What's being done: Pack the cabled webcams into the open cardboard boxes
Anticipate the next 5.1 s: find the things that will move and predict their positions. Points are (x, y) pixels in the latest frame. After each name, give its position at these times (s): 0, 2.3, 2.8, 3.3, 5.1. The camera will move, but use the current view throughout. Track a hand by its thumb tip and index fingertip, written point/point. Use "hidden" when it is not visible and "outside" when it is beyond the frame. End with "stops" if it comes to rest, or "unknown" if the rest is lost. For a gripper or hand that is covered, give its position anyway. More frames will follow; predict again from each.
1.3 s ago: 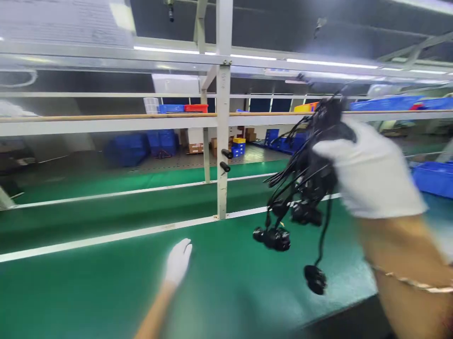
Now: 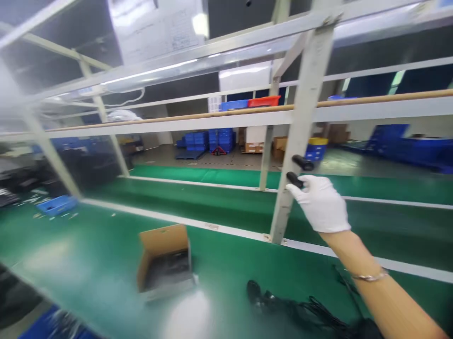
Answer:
black cabled webcam: hidden hidden (249, 269) (255, 276) (199, 247)

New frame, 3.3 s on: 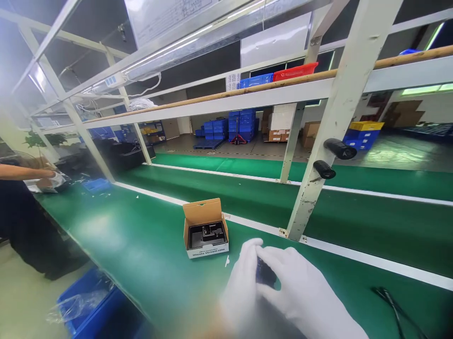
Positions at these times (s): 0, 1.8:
black cabled webcam: (265, 272) (209, 234)
left hand: (264, 259)/(260, 245) (168, 279)/(174, 255)
right hand: (265, 276)/(254, 265) (213, 230)/(215, 226)

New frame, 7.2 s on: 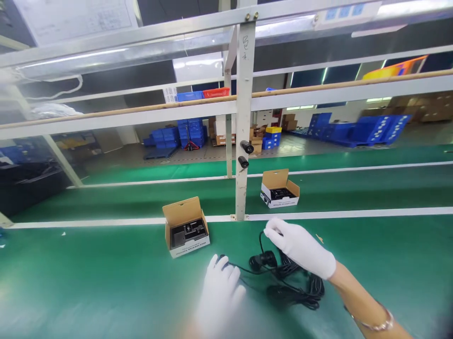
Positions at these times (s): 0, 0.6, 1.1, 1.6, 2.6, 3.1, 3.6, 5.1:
bunch of black cabled webcams: (292, 280) (270, 263) stops
black cabled webcam: (223, 261) (175, 267) (188, 260) (203, 282) (190, 277) (200, 212) (196, 222) (193, 232)
left hand: (241, 288)/(242, 274) (170, 259)/(185, 249) (187, 245)/(194, 261) (196, 255)/(210, 283) (155, 266)/(174, 265) unknown
right hand: (270, 229)/(277, 238) (241, 214)/(240, 219) (245, 168)/(250, 165) (199, 285)/(195, 288) (189, 284)/(176, 277) (202, 214)/(198, 210) (194, 223)/(195, 225) (198, 244)/(199, 236)

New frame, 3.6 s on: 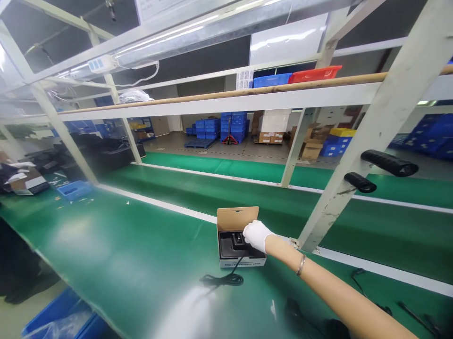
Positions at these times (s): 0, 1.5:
black cabled webcam: (247, 236) (243, 246)
right hand: (249, 239)/(248, 241) (251, 267)/(251, 255)

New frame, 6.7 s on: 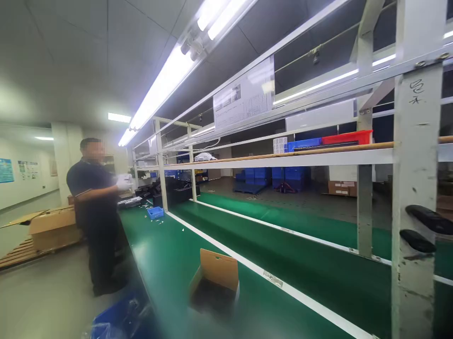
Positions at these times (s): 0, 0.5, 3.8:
black cabled webcam: outside outside (242, 330)
left hand: (260, 268)/(282, 279) (279, 337)/outside outside

